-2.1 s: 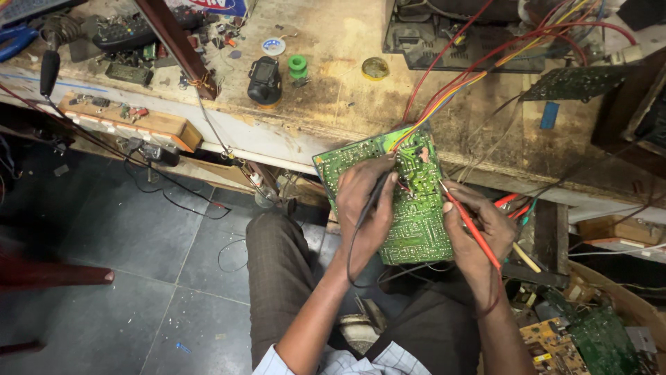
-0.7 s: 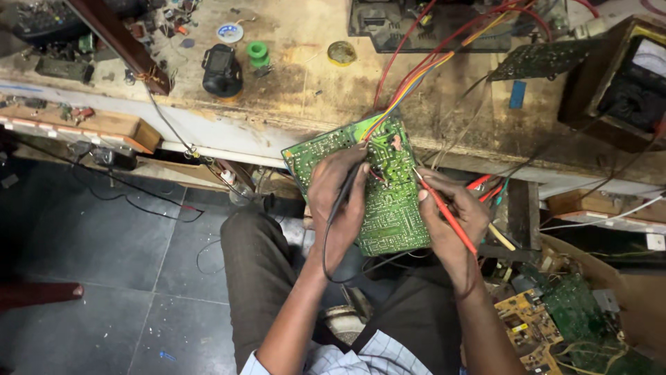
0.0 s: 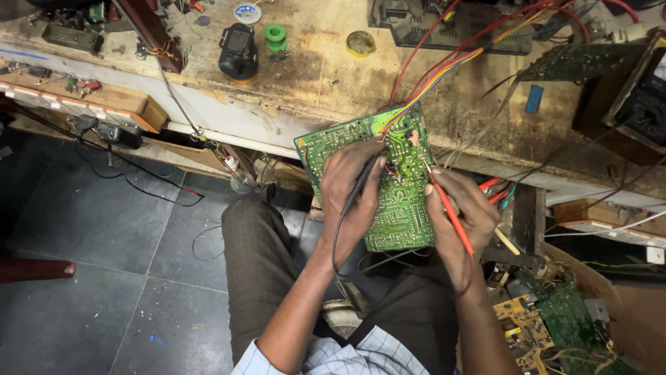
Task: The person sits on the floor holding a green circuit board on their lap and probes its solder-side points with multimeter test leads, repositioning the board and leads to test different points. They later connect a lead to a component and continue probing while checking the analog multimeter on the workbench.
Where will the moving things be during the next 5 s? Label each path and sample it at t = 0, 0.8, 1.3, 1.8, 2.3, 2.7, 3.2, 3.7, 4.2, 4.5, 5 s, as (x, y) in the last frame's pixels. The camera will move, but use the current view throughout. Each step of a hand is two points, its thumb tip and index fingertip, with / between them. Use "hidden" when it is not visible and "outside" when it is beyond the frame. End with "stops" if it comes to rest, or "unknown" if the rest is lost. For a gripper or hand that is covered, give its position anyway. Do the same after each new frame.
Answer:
red multimeter test probe: (451, 214) (442, 218) (441, 217) (442, 214) (446, 202) (445, 204) (445, 200) (448, 198) (445, 215) (450, 210) (449, 208)
right hand: (430, 187)/(436, 169) (426, 186)/(433, 171) (428, 185)/(435, 169) (427, 182)/(434, 167) (428, 173)/(435, 158) (428, 174)/(434, 160) (428, 171)/(434, 156) (430, 172)/(437, 154) (415, 189)/(417, 177) stops

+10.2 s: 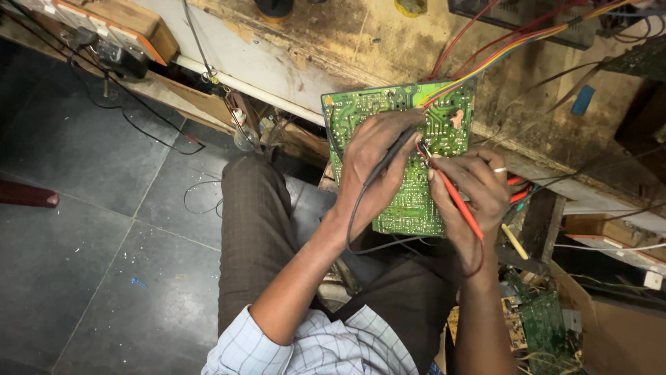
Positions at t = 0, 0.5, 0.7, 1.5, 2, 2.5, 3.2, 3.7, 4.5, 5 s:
red multimeter test probe: (458, 200) (462, 199) (463, 200) (456, 199) (461, 198) (461, 198) (470, 200) (486, 201) (468, 206) (455, 203)
black multimeter test probe: (390, 154) (391, 153) (392, 153) (391, 152) (391, 151) (390, 152) (390, 152) (390, 152) (391, 151) (380, 165)
left hand: (414, 137)/(418, 119) (414, 136)/(418, 119) (414, 135)/(419, 117) (416, 134)/(418, 115) (415, 135)/(418, 116) (416, 135)/(418, 113) (413, 134)/(418, 111) (414, 134)/(417, 112) (414, 134)/(417, 112) (405, 146)/(407, 127)
right hand: (433, 172)/(438, 155) (434, 168)/(439, 156) (435, 168)/(437, 156) (430, 168)/(437, 153) (432, 170)/(437, 153) (432, 168)/(437, 153) (439, 168)/(447, 153) (469, 169)/(476, 155) (445, 170)/(453, 156) (429, 173)/(434, 158)

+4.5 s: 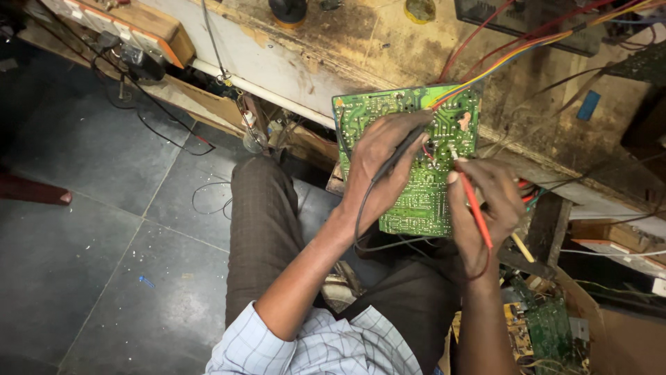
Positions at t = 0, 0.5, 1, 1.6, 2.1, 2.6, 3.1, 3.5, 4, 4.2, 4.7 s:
red multimeter test probe: (475, 207) (460, 206) (462, 211) (461, 209) (459, 211) (456, 208) (459, 213) (463, 214) (468, 218) (463, 215) (456, 215)
black multimeter test probe: (399, 152) (387, 166) (388, 167) (389, 166) (389, 166) (386, 167) (386, 166) (389, 165) (390, 164) (388, 165) (385, 167)
left hand: (421, 136)/(425, 115) (412, 148)/(415, 129) stops
right hand: (452, 173)/(460, 158) (435, 175)/(441, 160) (440, 176)/(443, 167) (439, 175)/(442, 165) (437, 175)/(442, 163) (437, 176)/(441, 163) (436, 180)/(440, 171) (439, 178)/(443, 169) (443, 183)/(445, 176) (440, 179)/(442, 170) (432, 183)/(435, 173)

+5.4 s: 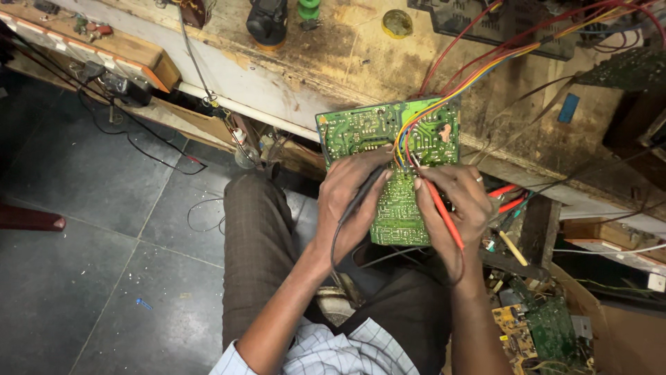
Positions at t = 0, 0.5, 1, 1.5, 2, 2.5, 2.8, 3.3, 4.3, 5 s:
red multimeter test probe: (442, 211) (488, 256) (487, 300) (421, 323) (558, 261) (502, 243) stops
black multimeter test probe: (364, 191) (348, 205) (414, 254) (396, 279) (548, 243) (515, 238) stops
black power plug with cord: hidden hidden hidden hidden hidden hidden hidden hidden (577, 285) (586, 271)
left hand: (387, 173)/(388, 155) (375, 175)/(376, 155) (406, 219)/(434, 190) (406, 299)/(421, 263) (417, 315)/(424, 306) (404, 327)/(422, 295) (410, 305)/(422, 270) (401, 334)/(391, 331) (383, 329)/(402, 314) (364, 315)/(372, 306)
right hand: (417, 178)/(423, 166) (474, 217)/(482, 204) (467, 265)/(471, 242) (395, 309)/(413, 276) (542, 239)/(558, 220) (547, 259)/(553, 230) (493, 296)/(496, 283) (451, 289)/(448, 271) (567, 276)/(586, 269) (576, 251)/(594, 249)

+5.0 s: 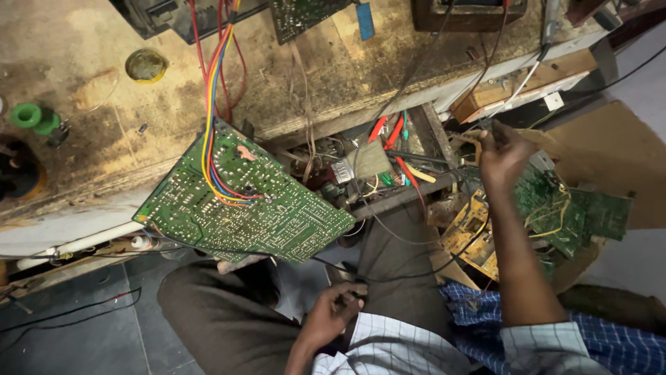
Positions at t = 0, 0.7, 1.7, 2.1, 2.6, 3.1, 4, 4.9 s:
red multimeter test probe: (407, 173) (407, 173) (407, 173) (407, 173) (407, 165) (501, 113) (458, 116) (421, 110)
black multimeter test probe: (418, 157) (418, 157) hidden hidden (421, 174) (494, 121) (469, 138) (426, 132)
black power plug with cord: (498, 133) (495, 131) (484, 128) (484, 128) (484, 128) hidden hidden hidden
left hand: (363, 304)/(365, 290) (368, 297)/(369, 283) (360, 283)/(360, 271) (358, 285)/(357, 271) (356, 284)/(356, 273) (361, 282)/(360, 271) (359, 282)/(358, 274) (133, 215)/(135, 209)
right hand: (482, 121)/(495, 109) (483, 115)/(491, 104) (434, 168)/(409, 149) (423, 165)/(398, 158) (407, 175)/(406, 150) (501, 141)/(517, 104) (506, 138)/(467, 135) (423, 155)/(422, 121)

